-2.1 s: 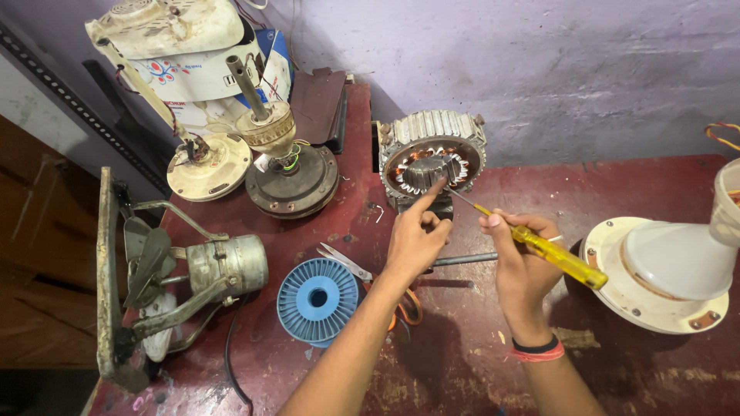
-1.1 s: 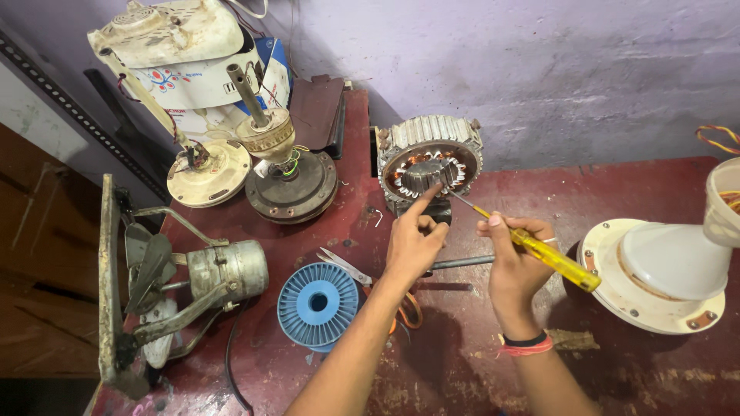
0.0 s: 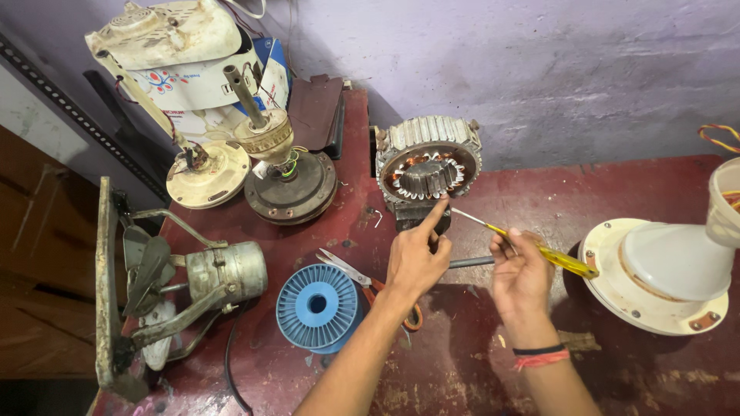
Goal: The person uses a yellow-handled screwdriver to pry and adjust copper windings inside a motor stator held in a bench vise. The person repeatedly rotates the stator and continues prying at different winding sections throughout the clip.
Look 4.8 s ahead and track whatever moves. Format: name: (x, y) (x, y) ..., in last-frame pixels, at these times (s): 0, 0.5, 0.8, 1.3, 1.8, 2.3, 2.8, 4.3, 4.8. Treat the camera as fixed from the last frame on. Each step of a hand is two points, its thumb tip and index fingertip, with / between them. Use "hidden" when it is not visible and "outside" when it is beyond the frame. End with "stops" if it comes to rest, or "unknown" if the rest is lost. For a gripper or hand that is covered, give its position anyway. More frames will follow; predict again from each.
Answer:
yellow-handled screwdriver: (532, 246) (511, 318) (504, 328) (490, 324) stops
left hand: (442, 241)/(444, 194) (428, 230)/(429, 212) (430, 226)/(432, 200) (431, 231)/(438, 202) (429, 223)/(428, 194) (430, 195)/(423, 186) (429, 199)/(429, 184) (434, 211)/(433, 202) (388, 194)/(366, 165)
right hand: (515, 234)/(522, 236) (503, 325)/(507, 324) (496, 339)/(508, 340) (452, 202)/(473, 141) (445, 200)/(444, 162) (440, 200)/(442, 162) stops

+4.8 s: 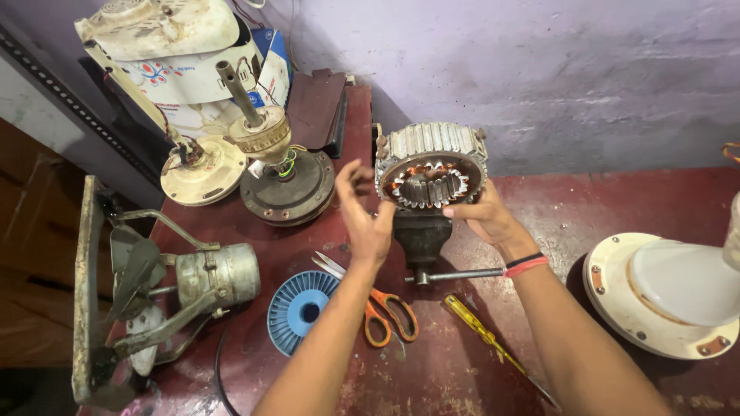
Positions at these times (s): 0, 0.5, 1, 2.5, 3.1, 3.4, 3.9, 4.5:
yellow-handled screwdriver: (490, 340) (490, 340) (475, 330) (498, 257) (471, 263) (470, 261) (467, 265) (469, 269)
left hand: (389, 201)/(366, 169) (362, 146)/(396, 144) (374, 152)/(406, 147) (431, 212)/(387, 164) (431, 213)/(391, 164) stops
right hand: (448, 212)/(442, 170) (436, 246)/(444, 225) (487, 346)/(499, 327) (456, 221)/(467, 216) (449, 228)/(453, 223) (450, 228)/(453, 222) (451, 232)/(454, 225) (462, 235)/(466, 232)

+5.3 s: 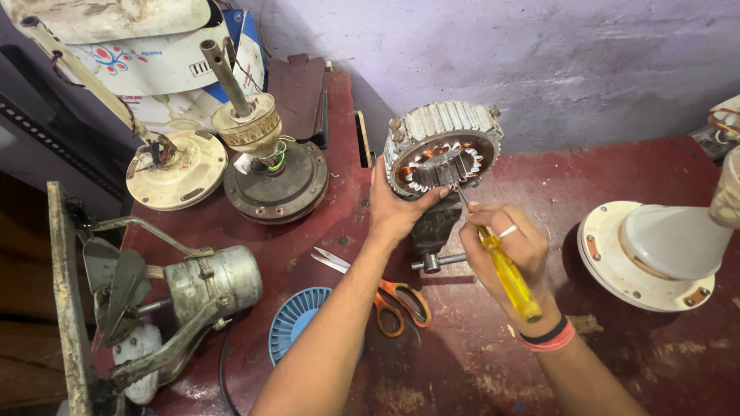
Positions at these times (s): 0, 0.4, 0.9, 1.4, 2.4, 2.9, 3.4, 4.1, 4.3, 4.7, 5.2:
yellow-handled screwdriver: (497, 254) (485, 271) (631, 252) (562, 244) (506, 312) stops
left hand: (446, 191)/(403, 154) (446, 190)/(402, 152) (430, 187)/(386, 169) (445, 192)/(439, 187) (445, 190)/(436, 175) (445, 188)/(433, 164) (447, 189)/(430, 161) (451, 191)/(445, 182) (452, 188)/(448, 174) (458, 188)/(456, 177) (462, 172)/(446, 176)
right hand: (471, 220)/(475, 220) (463, 231)/(469, 231) (573, 216)/(598, 210) (545, 253)/(547, 251) (459, 122)/(452, 127) (476, 121)/(462, 121) (464, 128)/(457, 137) (460, 193)/(454, 156) (458, 192)/(454, 155) stops

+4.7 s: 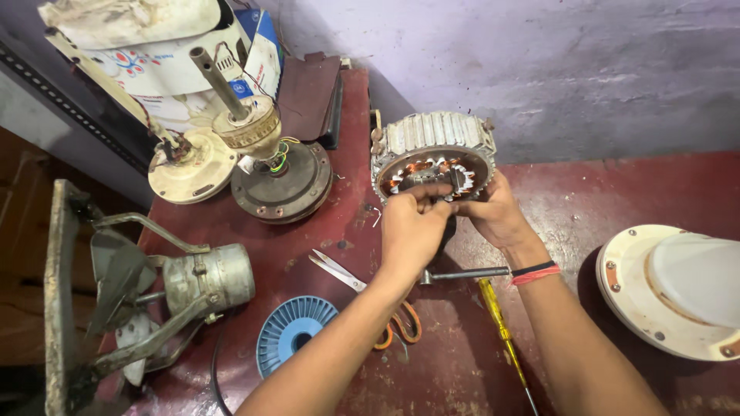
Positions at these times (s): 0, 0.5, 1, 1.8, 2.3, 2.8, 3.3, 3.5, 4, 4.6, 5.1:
left hand: (448, 205)/(449, 192) (450, 189)/(435, 191) (454, 196)/(439, 205) (460, 206)/(451, 172) (465, 203)/(455, 181) (449, 229)/(447, 196) (452, 231)/(450, 187) (457, 243)/(454, 187) (450, 254)/(455, 199) (440, 244)/(431, 193) (433, 242)/(431, 194)

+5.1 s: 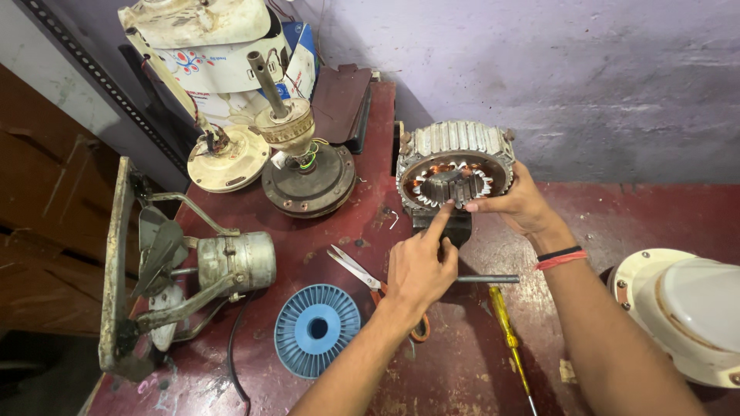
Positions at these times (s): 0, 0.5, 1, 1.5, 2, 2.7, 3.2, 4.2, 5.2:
left hand: (447, 243)/(449, 198) (455, 235)/(441, 181) (453, 211)/(444, 179) (452, 210)/(445, 180) (452, 216)/(449, 190) (451, 223)/(455, 204) (447, 221)/(453, 205) (445, 222)/(447, 213) (448, 227)/(450, 215)
right hand: (470, 209)/(470, 162) (474, 212)/(464, 165) (466, 210)/(470, 164) (466, 210)/(471, 165) (468, 211)/(465, 171) (463, 211)/(464, 174) (467, 212)/(468, 172) (460, 216)/(463, 182) (463, 214)/(468, 176)

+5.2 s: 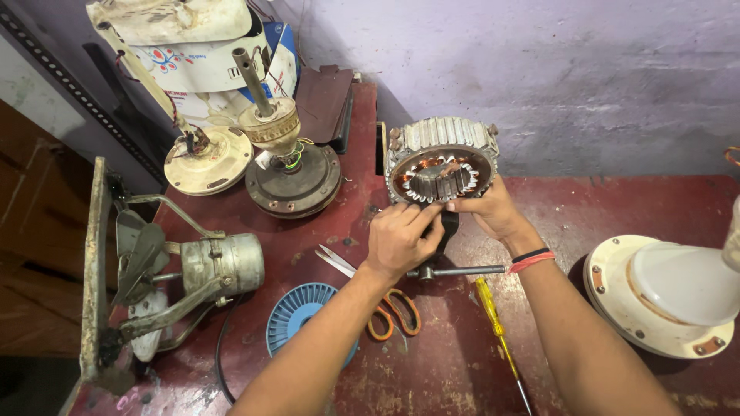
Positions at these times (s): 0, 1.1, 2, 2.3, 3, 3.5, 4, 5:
yellow-handled screwdriver: (499, 334) (499, 334) (499, 334) (499, 334) (499, 334) (531, 328) (538, 239) (480, 272)
left hand: (437, 217)/(439, 205) (435, 215)/(438, 201) (436, 217)/(437, 205) (436, 220)/(439, 205) (420, 205)/(397, 219) (432, 212)/(377, 170) (435, 206)/(382, 171) (433, 206)/(384, 171)
right hand: (449, 206)/(451, 169) (450, 204)/(452, 166) (447, 206)/(449, 170) (450, 208)/(449, 169) (498, 276)/(515, 268) (529, 327)/(537, 321) (522, 252)/(528, 234) (462, 243)/(477, 252)

